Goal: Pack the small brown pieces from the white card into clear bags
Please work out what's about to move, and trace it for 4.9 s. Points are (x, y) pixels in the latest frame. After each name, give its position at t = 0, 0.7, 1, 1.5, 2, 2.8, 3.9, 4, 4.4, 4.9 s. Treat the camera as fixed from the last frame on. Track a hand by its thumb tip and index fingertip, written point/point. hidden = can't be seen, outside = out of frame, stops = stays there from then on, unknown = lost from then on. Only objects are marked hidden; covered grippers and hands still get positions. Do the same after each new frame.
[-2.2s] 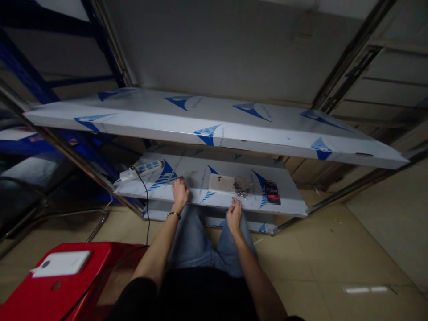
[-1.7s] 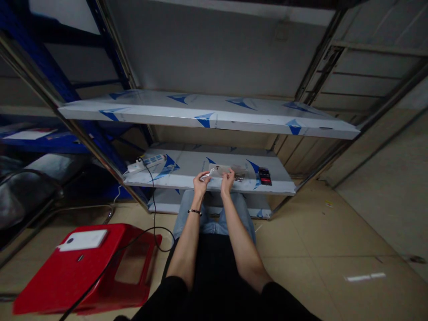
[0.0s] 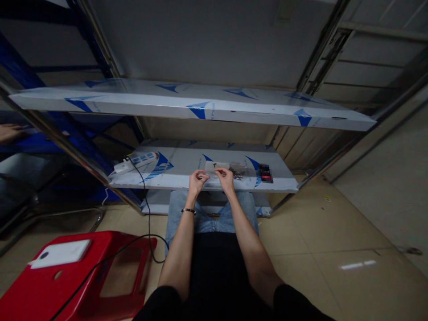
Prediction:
small clear plastic bag: (210, 175) (208, 178) (209, 181) (207, 194) (207, 181) (202, 181) (202, 178) stops
left hand: (210, 177)/(206, 173) (210, 179)/(209, 174) (213, 187)/(211, 186) (210, 198)/(213, 196) (211, 182)/(210, 182) (208, 179)/(207, 181) (209, 175)/(207, 176) stops
right hand: (216, 171)/(214, 171) (211, 177)/(212, 178) (210, 183)/(207, 183) (209, 198)/(209, 200) (221, 172)/(217, 170) (216, 165)/(215, 166) (219, 163)/(217, 163) (220, 161)/(217, 161) (217, 163)/(215, 165) (216, 165)/(216, 165)

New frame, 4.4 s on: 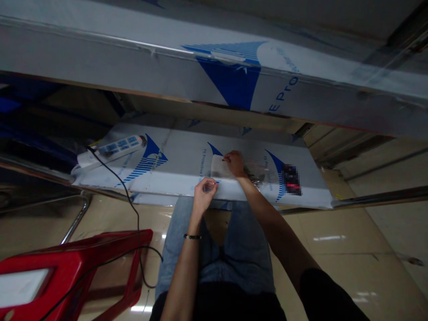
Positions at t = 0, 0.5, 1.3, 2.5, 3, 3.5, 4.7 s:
small clear plastic bag: (208, 187) (207, 187) (209, 192) (214, 191) (229, 206) (230, 203) (234, 220)
left hand: (218, 184)/(216, 184) (217, 185)/(216, 185) (218, 192)/(216, 192) (218, 184)/(216, 185) (233, 193)/(233, 192) (243, 202)/(236, 199) (252, 231)/(248, 216)
right hand: (227, 158)/(224, 159) (226, 160)/(225, 160) (231, 163)/(232, 164) (228, 163)/(227, 162) (226, 160)/(226, 161) (246, 183)/(248, 178) (235, 213)/(232, 209)

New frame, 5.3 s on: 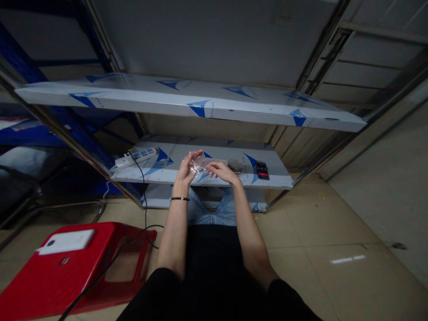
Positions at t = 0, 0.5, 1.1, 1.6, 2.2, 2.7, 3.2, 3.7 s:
small clear plastic bag: (200, 166) (208, 156) (213, 169) (211, 166) (211, 168) (213, 173) (214, 177) (215, 180)
small brown pieces: hidden hidden hidden hidden (208, 174) (212, 180) (213, 182) hidden
left hand: (193, 152)/(197, 155) (211, 159)/(213, 154) (213, 163)/(211, 163) (208, 157)/(209, 160) (208, 159)/(208, 162) (215, 166)/(212, 168) (213, 166)/(210, 169) (213, 172)/(212, 175)
right hand: (207, 165)/(206, 169) (209, 167)/(210, 168) (216, 157)/(216, 161) (215, 158)/(214, 160) (215, 159)/(213, 163) (212, 163)/(215, 169) (213, 167)/(217, 172) (217, 171)/(218, 175)

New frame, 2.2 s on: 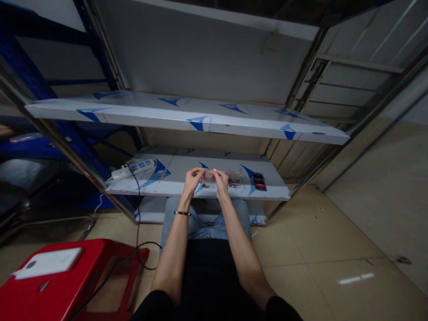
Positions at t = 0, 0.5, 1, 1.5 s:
small clear plastic bag: (209, 179) (210, 184) (212, 188) (212, 191)
small brown pieces: (206, 185) (210, 192) (211, 193) hidden
left hand: (206, 170)/(206, 173) (212, 177)/(210, 179) (211, 177)/(208, 180) (211, 183)/(210, 186)
right hand: (213, 170)/(210, 174) (209, 174)/(212, 180) (211, 178)/(215, 183) (214, 182)/(216, 186)

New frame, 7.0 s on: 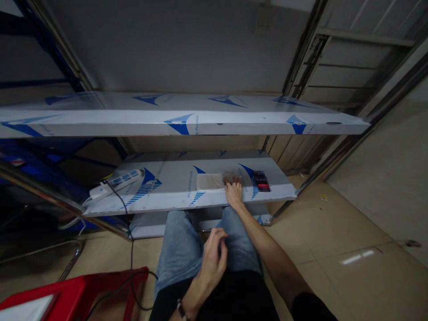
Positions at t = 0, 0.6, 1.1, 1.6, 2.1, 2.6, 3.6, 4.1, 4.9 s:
small clear plastic bag: hidden (231, 175) (207, 214) (205, 215) (206, 191) (203, 192) (203, 195) (204, 197) (205, 189)
left hand: (222, 244)/(228, 241) (217, 225)/(218, 217) (201, 211)/(202, 213) (201, 211)/(201, 213) (199, 185)/(198, 187) (203, 187)/(201, 190) (204, 191)/(203, 195) (200, 195)/(200, 197) (188, 192)/(194, 192)

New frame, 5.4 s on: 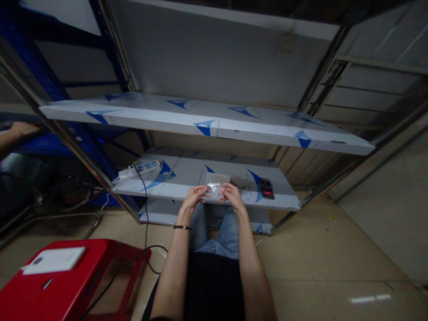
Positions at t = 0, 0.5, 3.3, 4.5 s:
small clear plastic bag: (214, 189) (215, 189) (216, 202) (192, 190)
left hand: (209, 189)/(208, 189) (210, 191)/(210, 190) (218, 194)/(215, 197) (197, 193)/(184, 185)
right hand: (220, 189)/(220, 189) (219, 185)/(220, 188) (230, 191)/(226, 197) (223, 199)/(225, 202)

